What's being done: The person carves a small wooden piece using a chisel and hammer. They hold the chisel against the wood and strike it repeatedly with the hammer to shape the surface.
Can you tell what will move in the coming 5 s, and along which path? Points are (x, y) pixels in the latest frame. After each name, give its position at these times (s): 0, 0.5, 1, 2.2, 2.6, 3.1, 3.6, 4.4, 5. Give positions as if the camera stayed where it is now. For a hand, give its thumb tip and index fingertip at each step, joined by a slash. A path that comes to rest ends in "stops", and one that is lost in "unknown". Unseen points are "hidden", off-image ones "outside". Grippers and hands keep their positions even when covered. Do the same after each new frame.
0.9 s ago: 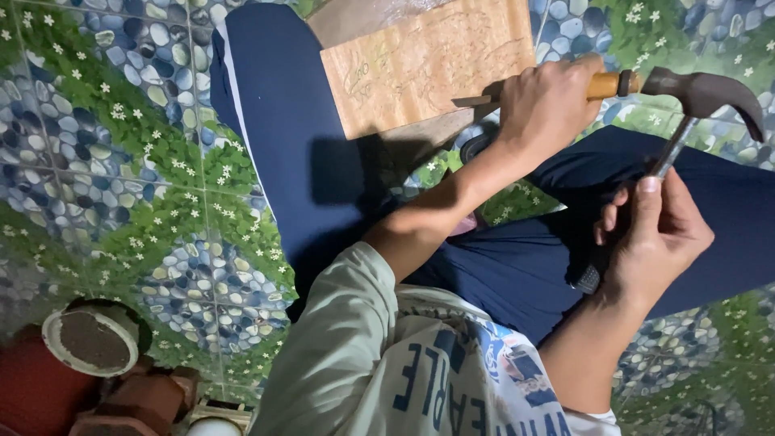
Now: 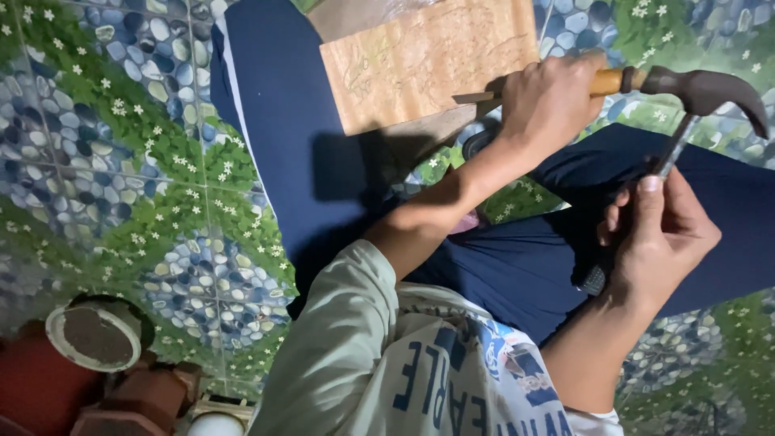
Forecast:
claw hammer with metal shaft: (674, 147) (671, 148) (670, 144) (523, 23) (622, 26) (674, 123) (675, 117) (674, 120) (675, 136)
chisel with yellow wooden handle: (561, 86) (559, 86) (557, 81) (511, 122) (553, 125) (556, 119) (520, 109) (518, 110) (520, 103)
small carved wooden board: (431, 61) (431, 61) (431, 61) (415, 83) (436, 86) stops
left hand: (591, 92)/(595, 67) (590, 89)/(592, 65) (590, 82)/(594, 65) (561, 111)/(558, 98) (608, 116)/(600, 111) (635, 114)/(598, 114) (565, 81)/(564, 95) (575, 78)/(557, 96) (563, 65)/(542, 92)
right hand: (651, 172)/(630, 185) (650, 170)/(628, 192) (649, 171)/(630, 183) (519, 50)/(530, 23) (586, 44)/(611, 29) (637, 145)/(652, 135) (650, 140)/(666, 124) (652, 137)/(657, 119) (647, 151)/(655, 158)

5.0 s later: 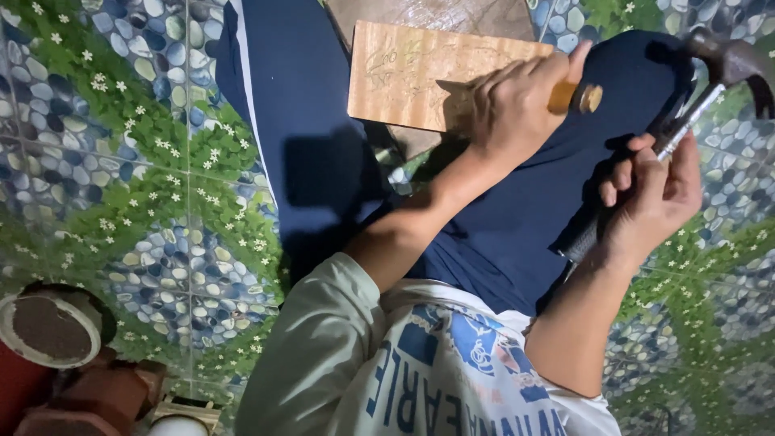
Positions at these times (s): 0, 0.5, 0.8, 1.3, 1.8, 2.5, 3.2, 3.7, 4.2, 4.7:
claw hammer with metal shaft: (673, 139) (706, 166) (691, 168) (685, 170) (698, 179) (688, 178) (713, 155) (681, 123) (665, 111) (682, 87)
chisel with yellow wooden handle: (540, 94) (529, 75) (530, 87) (549, 112) (539, 93) (543, 97) (551, 68) (556, 64) (543, 54) (552, 58)
left hand: (588, 58)/(561, 86) (568, 42)/(554, 49) (579, 52)/(567, 48) (595, 88)/(588, 82) (586, 67)/(576, 57) (593, 72)/(587, 52) (588, 60)/(598, 16) (581, 47)/(584, 31) (587, 36)/(566, 30) (593, 48)/(575, 24)
right hand: (646, 152)/(654, 159) (673, 191)/(715, 159) (660, 190)/(679, 174) (659, 191)/(688, 161) (673, 195)/(702, 168) (665, 196)/(690, 171) (686, 172)/(694, 153) (671, 144)/(662, 128) (651, 128)/(648, 109) (670, 109)/(666, 87)

